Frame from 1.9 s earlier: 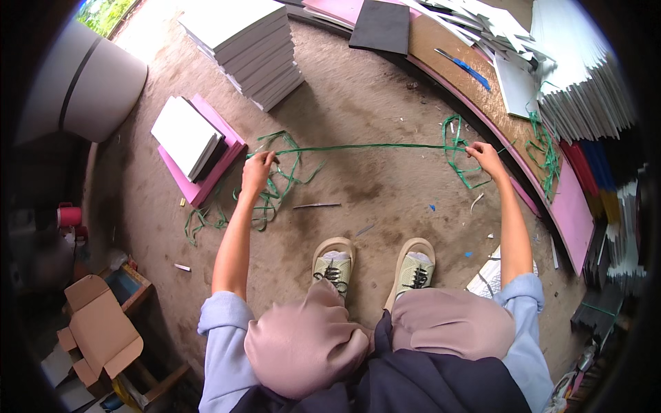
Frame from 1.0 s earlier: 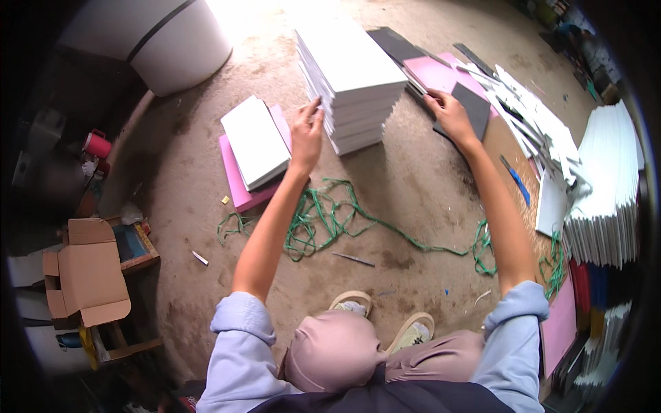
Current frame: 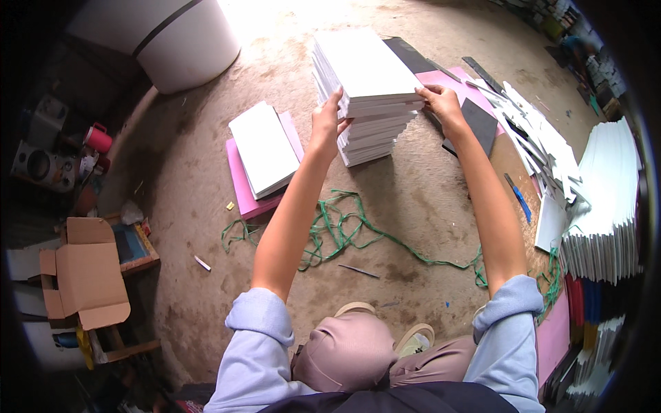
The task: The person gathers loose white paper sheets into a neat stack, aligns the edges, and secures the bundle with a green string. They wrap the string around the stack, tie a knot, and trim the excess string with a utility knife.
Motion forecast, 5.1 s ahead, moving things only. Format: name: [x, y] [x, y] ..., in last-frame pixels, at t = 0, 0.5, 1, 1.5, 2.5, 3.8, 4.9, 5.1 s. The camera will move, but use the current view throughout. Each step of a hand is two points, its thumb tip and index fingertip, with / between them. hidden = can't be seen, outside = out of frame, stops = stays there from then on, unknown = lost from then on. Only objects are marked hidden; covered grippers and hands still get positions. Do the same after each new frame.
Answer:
batch of white sheets: [366, 66] [452, 143] [450, 228] [432, 245] [423, 257] stops
batch of white sheets: hidden [358, 81] [358, 81] [358, 81] [359, 84] [464, 219] [458, 225] [459, 223]
left hand: [339, 92]/[341, 98] [411, 193]/[407, 177] [400, 234]/[384, 217] [414, 249]/[408, 231] [345, 136]/[339, 120] [416, 231]/[399, 214] [435, 237]/[436, 205] [449, 219]/[439, 194]
right hand: [416, 90]/[420, 91] [480, 144]/[477, 141] [447, 238]/[470, 224] [446, 248]/[448, 244] [406, 109]/[415, 104] [470, 219]/[498, 202] [457, 251]/[478, 230] [478, 230]/[476, 223]

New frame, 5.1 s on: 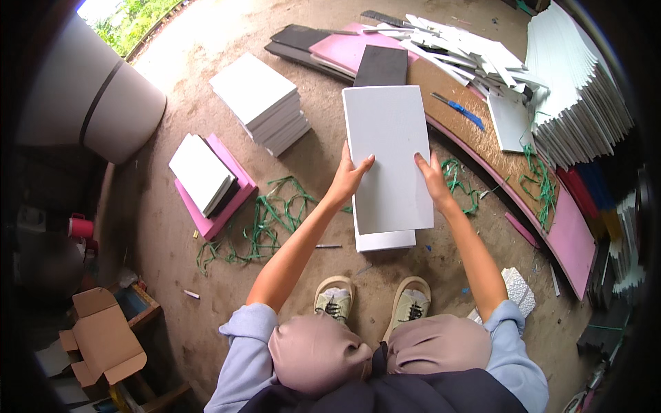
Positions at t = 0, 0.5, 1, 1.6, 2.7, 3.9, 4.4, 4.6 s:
batch of white sheets: [389, 158] [386, 196] [379, 197] [379, 197] [379, 197] [379, 197] hidden hidden
batch of white sheets: [253, 88] [253, 88] [253, 88] [250, 91] [378, 133] [387, 144] [391, 191] [391, 197]
left hand: [373, 157]/[358, 140] [371, 201]/[351, 187] [252, 134]/[240, 130] [250, 138]/[244, 127] [353, 191]/[338, 166] [366, 148]/[344, 122] [367, 179]/[351, 165] [370, 186]/[350, 170]
right hand: [415, 156]/[417, 152] [406, 190]/[416, 187] [309, 90]/[314, 85] [290, 90]/[301, 84] [383, 116]/[409, 96] [409, 161]/[425, 132] [412, 176]/[418, 175] [409, 183]/[421, 177]

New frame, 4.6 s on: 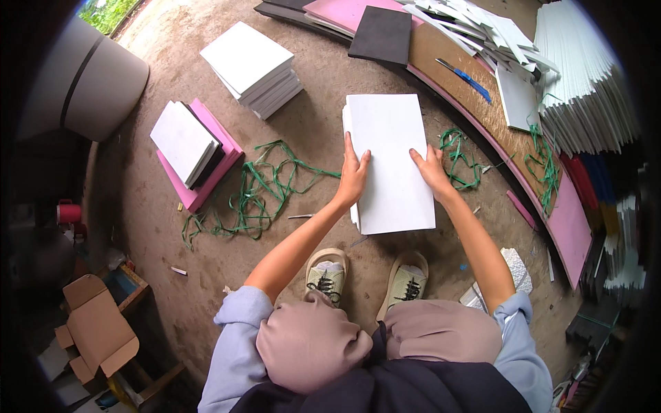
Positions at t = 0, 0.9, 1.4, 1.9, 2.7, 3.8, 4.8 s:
batch of white sheets: [246, 57] [243, 63] [248, 62] [263, 64] [402, 122] [400, 148] [398, 177]
left hand: [369, 151]/[347, 132] [245, 110]/[238, 95] [234, 97]/[231, 94] [251, 98]/[259, 100] [359, 127]/[329, 113] [375, 136]/[350, 116] [250, 110]/[240, 104]
right hand: [411, 149]/[423, 144] [288, 56]/[296, 54] [283, 54]/[291, 49] [287, 49]/[321, 36] [411, 120]/[435, 84] [428, 137]/[427, 126] [293, 72]/[304, 64]

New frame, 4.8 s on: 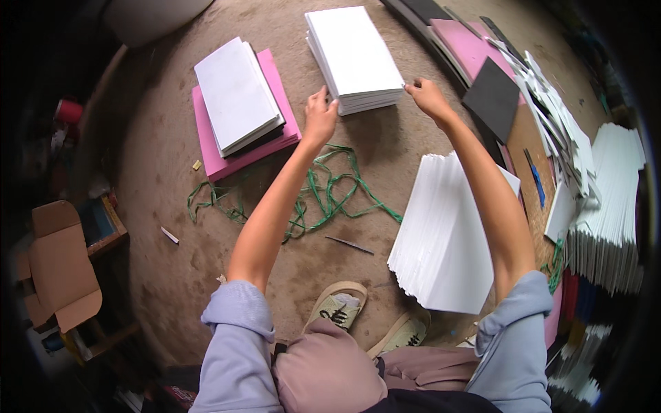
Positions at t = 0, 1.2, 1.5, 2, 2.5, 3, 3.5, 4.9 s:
green plastic string: [380, 204] [380, 204] [380, 204] [380, 204] [380, 204] [380, 204] [380, 204] [469, 216]
batch of white sheets: [354, 52] [356, 56] [405, 85] [535, 211] [543, 206] [542, 217] [486, 241] [478, 240]
left hand: [335, 101]/[323, 86] [336, 75]/[337, 93] [378, 132]/[374, 128] [443, 149]/[428, 133] [503, 180]/[479, 125] [539, 198]/[524, 149] [477, 225]/[458, 180] unknown
right hand: [403, 87]/[413, 83] [387, 80]/[400, 79] [428, 85]/[448, 85] [532, 207]/[566, 183] [561, 237]/[577, 203] [549, 236]/[556, 208] [509, 246]/[505, 226] [470, 231]/[468, 223]

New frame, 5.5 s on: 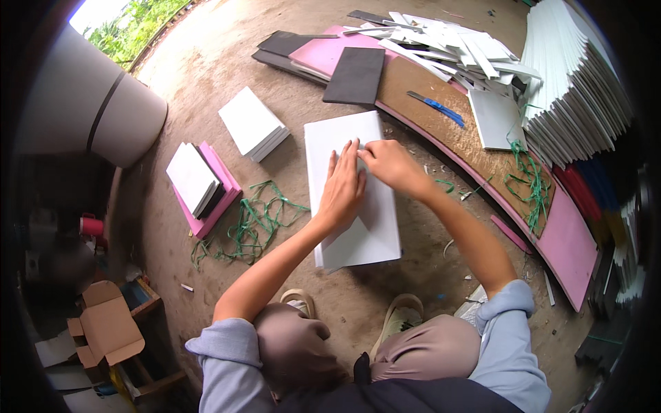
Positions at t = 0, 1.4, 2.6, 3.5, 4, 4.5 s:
green plastic string: [364, 151] [320, 192] [347, 167] [361, 168] [369, 152] [390, 159]
left hand: [362, 172]/[357, 143] [292, 167]/[299, 170] [334, 172]/[331, 176] [336, 161]/[340, 166] [336, 152]/[335, 155] [345, 171]/[341, 165]
right hand: [362, 150]/[370, 157] [356, 166]/[364, 166] [339, 179]/[338, 168] [364, 175]/[367, 170] [401, 134]/[400, 147] [564, 113]/[572, 126]

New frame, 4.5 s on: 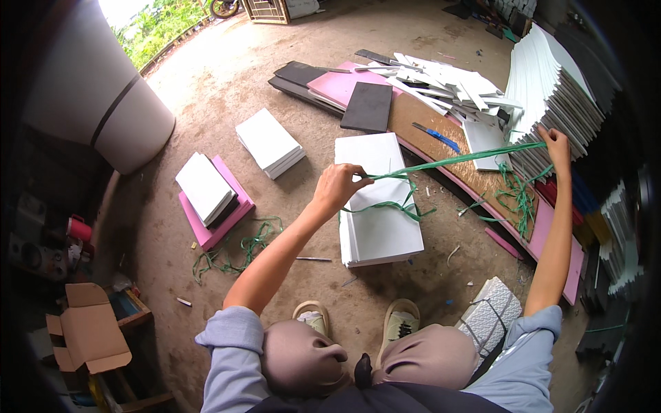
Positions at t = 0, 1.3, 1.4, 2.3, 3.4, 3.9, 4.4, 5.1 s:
green plastic string: [403, 172] [356, 163] [355, 162] [354, 183] [353, 168] [357, 166] [359, 170] [362, 175]
batch of white sheets: [378, 198] [349, 192] [348, 187] [345, 188] [342, 191] [344, 188] stops
left hand: [370, 179]/[364, 175] [353, 153]/[351, 153] [354, 150]/[352, 152] [327, 185]/[322, 188] [326, 246]/[295, 200] [312, 230]/[289, 186] [332, 162]/[341, 172] [328, 169]/[314, 182]
right hand: [536, 128]/[543, 138] [362, 168]/[356, 177] [360, 167]/[353, 176] [380, 175]/[386, 174] [401, 169]/[403, 165] [401, 172]/[406, 170] [396, 174]/[399, 173] [380, 177]/[392, 174]

